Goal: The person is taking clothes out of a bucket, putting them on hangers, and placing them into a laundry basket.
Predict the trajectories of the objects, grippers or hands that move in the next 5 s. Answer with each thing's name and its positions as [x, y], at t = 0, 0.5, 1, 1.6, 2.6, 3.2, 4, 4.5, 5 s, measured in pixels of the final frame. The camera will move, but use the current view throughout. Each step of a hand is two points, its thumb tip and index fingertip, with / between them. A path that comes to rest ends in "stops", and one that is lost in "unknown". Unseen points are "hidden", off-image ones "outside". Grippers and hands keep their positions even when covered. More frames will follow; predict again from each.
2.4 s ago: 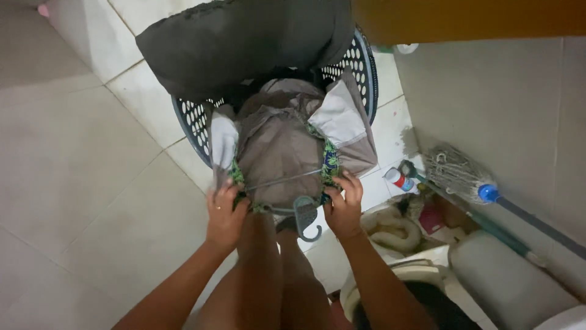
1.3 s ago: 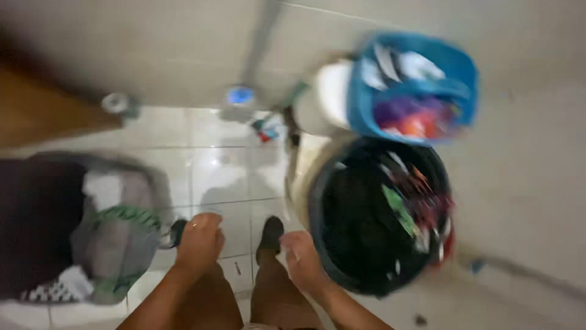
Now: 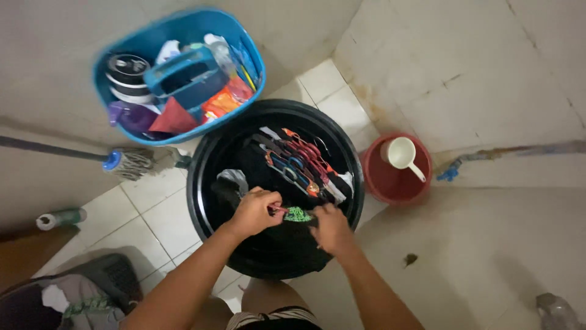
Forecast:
dark shorts with green waistband on red hanger: [284, 227] [211, 274] outside outside outside outside outside outside outside
left hand: [281, 217]/[275, 207] [151, 253]/[148, 231] unknown
right hand: [313, 229]/[315, 212] [282, 213]/[285, 190] [160, 210]/[150, 176] [54, 233]/[49, 209] [56, 250]/[64, 222] outside unknown

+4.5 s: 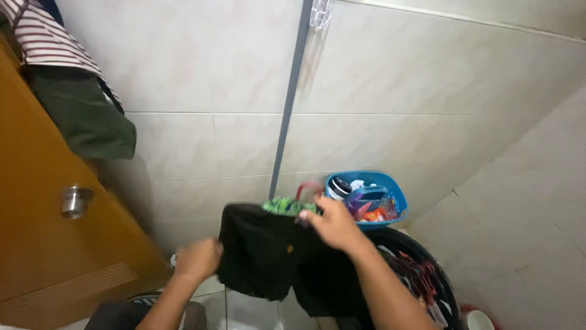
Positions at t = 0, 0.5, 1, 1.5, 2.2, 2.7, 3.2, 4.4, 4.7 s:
dark shorts with green waistband on red hanger: [288, 252] [280, 257] [266, 279] [223, 297] outside outside outside outside outside
left hand: [221, 248]/[213, 249] [265, 231]/[255, 227] [222, 277]/[213, 273] [185, 314]/[175, 309] outside outside outside outside outside
right hand: [303, 215]/[313, 211] [303, 234]/[295, 205] [299, 230]/[288, 222] [247, 257]/[232, 247] [154, 322]/[153, 318] outside outside outside outside

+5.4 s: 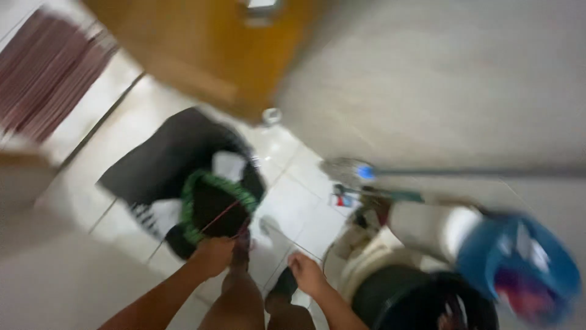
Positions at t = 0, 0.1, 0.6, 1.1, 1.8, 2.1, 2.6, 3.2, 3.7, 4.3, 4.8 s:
black drawstring shorts on pale green hanger: hidden hidden outside outside outside outside [529, 316] [496, 285] outside outside [553, 309]
left hand: [228, 253]/[225, 252] [235, 254]/[231, 251] [373, 292]/[372, 288] outside outside [457, 317]/[500, 266] [443, 279]/[451, 236] [422, 241]/[422, 206] outside outside outside
right hand: [295, 264]/[292, 263] [311, 279]/[309, 278] outside outside outside outside outside outside outside [472, 302]/[486, 282] [507, 278]/[502, 258]

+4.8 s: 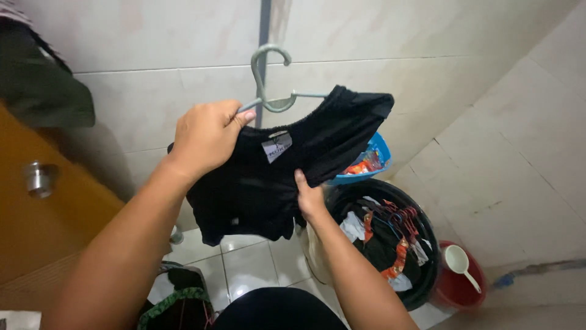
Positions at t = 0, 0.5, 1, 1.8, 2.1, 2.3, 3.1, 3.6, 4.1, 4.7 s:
black drawstring shorts on pale green hanger: [275, 170] [282, 174] [298, 173] [322, 166] [332, 167] [334, 159] [333, 163] [335, 157] [290, 192] [196, 261]
left hand: [253, 113]/[232, 126] [256, 114]/[236, 126] [278, 118]/[255, 131] [287, 116]/[263, 125] [299, 123]/[276, 130] [299, 117]/[279, 125] [288, 112]/[263, 125] [294, 111]/[273, 125] [236, 166]/[223, 178] [169, 275]/[162, 285]
right hand: [296, 173]/[299, 167] [269, 220]/[263, 196] [256, 205]/[254, 202] [268, 189]/[272, 187] [269, 184]/[273, 176] [272, 179]/[277, 172] [279, 199]/[281, 199] [271, 192]/[273, 195] [312, 228]/[312, 214] [221, 223]/[200, 214]

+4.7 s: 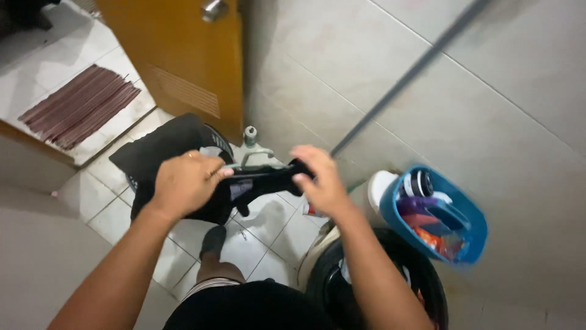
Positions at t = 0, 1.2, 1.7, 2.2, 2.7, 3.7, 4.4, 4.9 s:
black drawstring shorts on pale green hanger: [256, 185] [196, 177] [205, 192] [207, 194] [210, 190] [202, 197] stops
black shorts with orange waistband on blue hanger: [373, 320] [373, 320] [373, 320] [373, 320] [373, 320] [373, 320] [373, 320] outside
left hand: [232, 173]/[222, 172] [193, 214]/[196, 204] [176, 216]/[174, 210] [178, 196]/[172, 193] [182, 191]/[171, 179] [208, 211]/[208, 202] outside/[367, 329] outside
right hand: [299, 179]/[295, 155] [220, 185]/[218, 187] [235, 183]/[230, 177] [224, 172]/[224, 167] [216, 162]/[215, 150] [235, 249]/[232, 245] outside outside

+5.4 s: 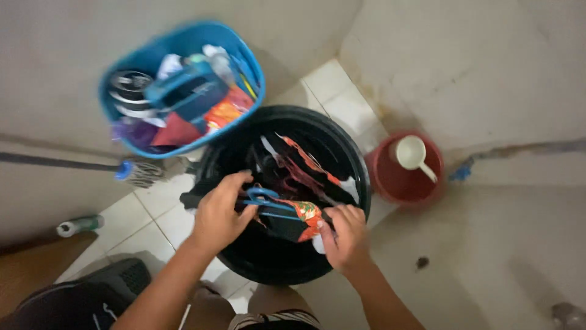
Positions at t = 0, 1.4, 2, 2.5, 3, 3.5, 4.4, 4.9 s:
black shorts with orange waistband on blue hanger: [279, 218] outside outside outside outside outside outside outside
left hand: [253, 204]/[247, 182] outside unknown
right hand: [321, 223]/[326, 212] outside [77, 259]/[56, 246] [82, 239]/[75, 236] [56, 227]/[35, 204] outside outside outside

